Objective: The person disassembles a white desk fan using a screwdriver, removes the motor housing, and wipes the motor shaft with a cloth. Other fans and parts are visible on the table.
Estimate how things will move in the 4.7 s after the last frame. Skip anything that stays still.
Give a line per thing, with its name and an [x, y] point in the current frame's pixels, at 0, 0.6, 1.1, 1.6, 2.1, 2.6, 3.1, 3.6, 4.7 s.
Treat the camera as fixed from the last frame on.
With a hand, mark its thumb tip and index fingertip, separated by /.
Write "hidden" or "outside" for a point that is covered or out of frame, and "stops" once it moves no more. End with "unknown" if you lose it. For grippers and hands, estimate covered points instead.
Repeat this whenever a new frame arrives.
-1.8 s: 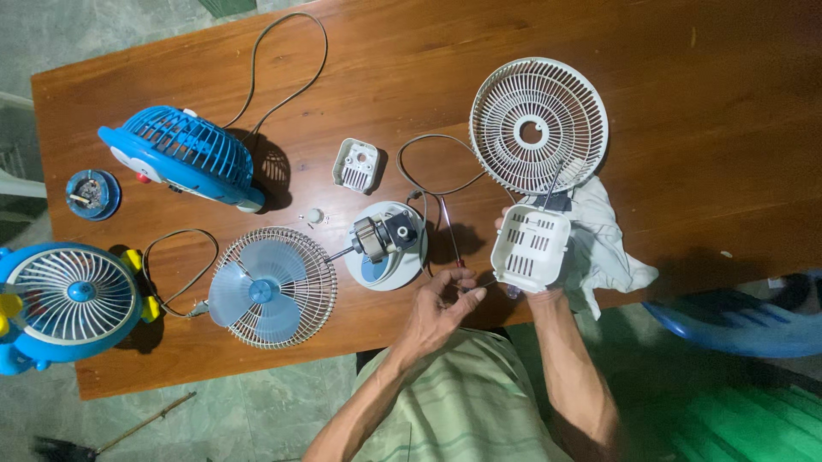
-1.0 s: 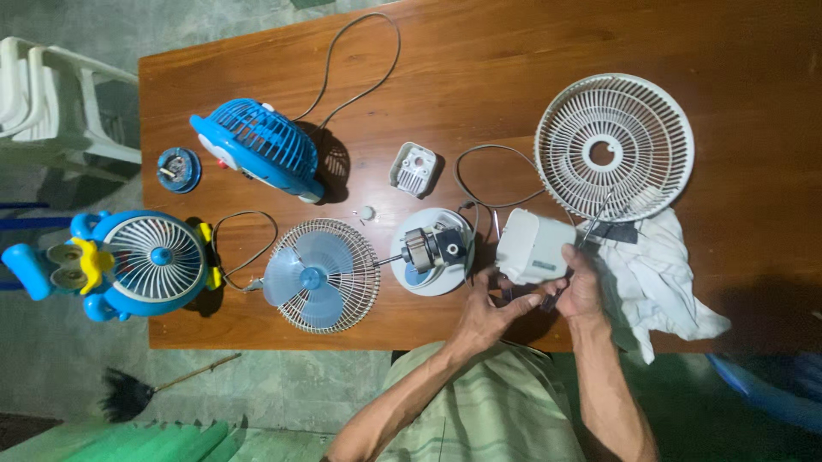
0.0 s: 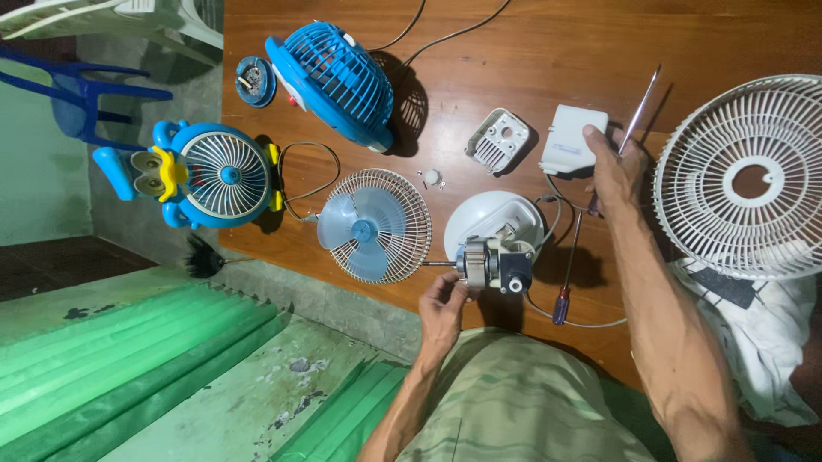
screwdriver with purple-red handle: [625, 139] [641, 191] [581, 265] [561, 276] [549, 303] stops
white desk fan base with exposed motor: [493, 254] [496, 254] [479, 264] [477, 273] [471, 270] [471, 271] [473, 280] [471, 281] [466, 281]
left hand: [465, 282]/[466, 275] [434, 269]/[439, 250] [443, 264]/[451, 252] [445, 259]/[452, 268] [439, 257]/[448, 269] [432, 250]/[442, 276] [436, 270]/[441, 261] [438, 261]/[443, 277] [441, 263]/[450, 275]
right hand: [589, 130]/[595, 130] [608, 200]/[637, 186] [582, 262]/[598, 254] [575, 269]/[590, 255] [574, 276]/[607, 257] [560, 274]/[577, 248] [535, 284]/[548, 245] [538, 284]/[550, 248] [551, 282]/[560, 249]

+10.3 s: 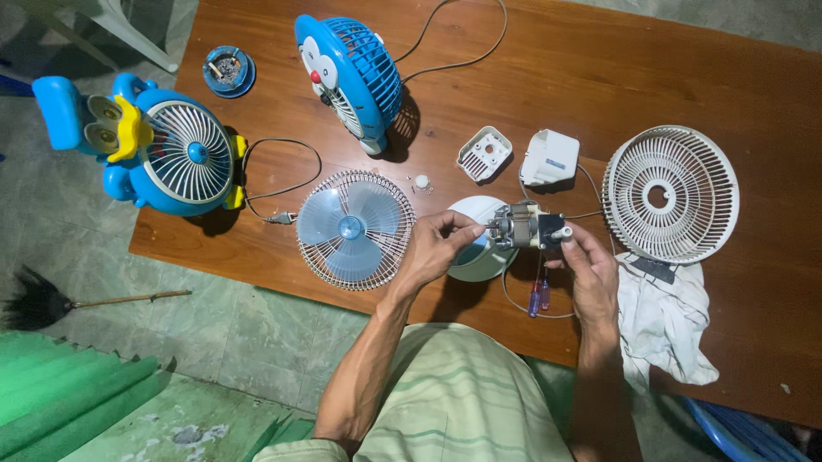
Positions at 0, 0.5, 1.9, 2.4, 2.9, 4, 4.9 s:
left hand: [479, 229]/[477, 232] [480, 224]/[474, 241] [470, 215]/[466, 247] [469, 210]/[465, 253] [463, 207]/[468, 231] [472, 223]/[465, 242] [457, 246]/[451, 257]

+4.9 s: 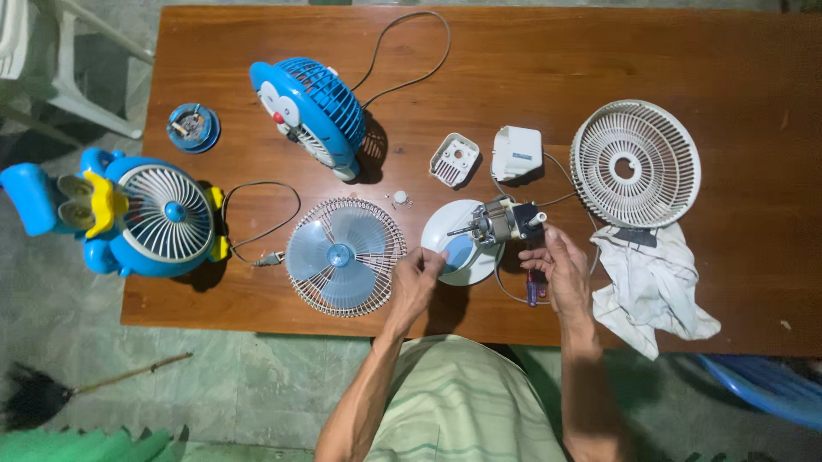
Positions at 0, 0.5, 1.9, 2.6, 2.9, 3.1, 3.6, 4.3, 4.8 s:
white cloth rag: [649, 285] [649, 285] [668, 255] [673, 273] [626, 270] [621, 253] [651, 274] [604, 246] [589, 219]
left hand: [444, 255]/[441, 268] [503, 292]/[497, 299] [636, 277]/[629, 288] [596, 234]/[636, 237] [566, 230]/[603, 231] [571, 218]/[604, 217] [602, 234]/[620, 236] [539, 263]/[513, 240] [527, 248]/[507, 198]
right hand: [553, 233]/[535, 225] [560, 268]/[550, 259] [641, 291]/[640, 287] [684, 306]/[689, 291] [633, 314]/[636, 298] [595, 304]/[616, 290] [718, 282]/[680, 254] [583, 250]/[561, 207] [557, 237]/[524, 216]

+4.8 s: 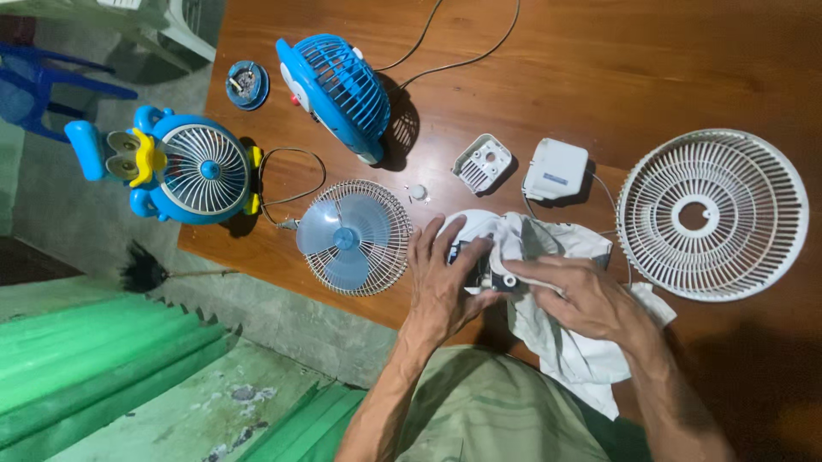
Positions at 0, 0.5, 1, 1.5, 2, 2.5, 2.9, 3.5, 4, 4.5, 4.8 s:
white desk fan base with exposed motor: [482, 261] [474, 265] [476, 264] [478, 264] [470, 265] [468, 268] [471, 273] [462, 275] stops
white cloth rag: [565, 298] [554, 283] [552, 281] [565, 275] [548, 286] [545, 319] [555, 336] [553, 328] [548, 362] stops
left hand: [500, 299]/[486, 242] [494, 303]/[487, 250] [491, 303]/[489, 250] [495, 301]/[488, 250] [495, 304]/[486, 251] [495, 304]/[485, 255] [498, 309]/[486, 255] [501, 354]/[485, 320] [513, 403]/[526, 362] [494, 339]/[501, 347] [469, 328]/[442, 303]
right hand: [541, 294]/[509, 261] [551, 286]/[513, 269] [553, 292]/[518, 269] [539, 313]/[519, 277] [522, 330]/[511, 297] [534, 317]/[508, 302] [536, 298]/[520, 281] [582, 315]/[559, 298] [555, 391]/[532, 395] [520, 364]/[500, 342] [500, 349]/[509, 317]

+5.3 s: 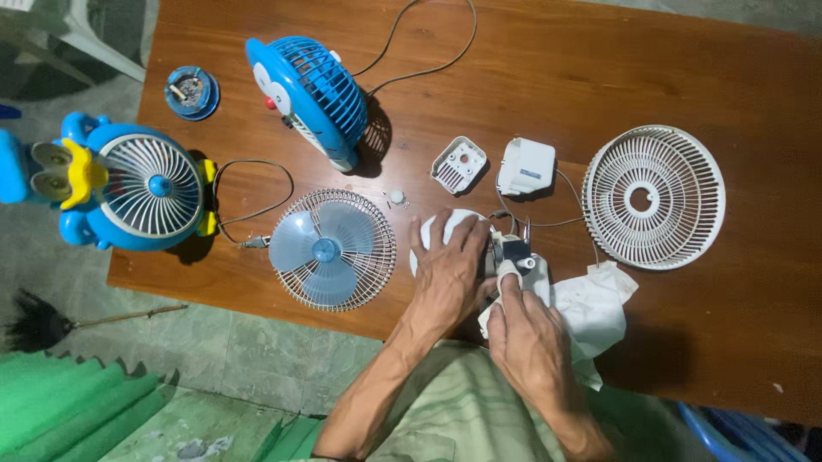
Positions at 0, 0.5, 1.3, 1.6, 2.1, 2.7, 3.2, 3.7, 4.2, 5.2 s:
white desk fan base with exposed motor: [473, 252] [478, 247] [478, 245] [479, 245] [484, 249] [480, 243] [484, 240] [485, 245] [487, 250] [491, 247]
white cloth rag: [572, 312] [565, 299] [566, 295] [569, 298] [560, 307] [555, 290] [552, 287] [575, 291] [571, 306] [572, 316]
right hand: [494, 310]/[507, 275] [474, 314]/[504, 271] [514, 321]/[517, 282] [514, 318]/[517, 283] [558, 306]/[556, 280] [550, 276]/[530, 262] [550, 284]/[538, 280] [529, 311]/[532, 282] [546, 307]/[538, 278] [554, 268]/[518, 247]

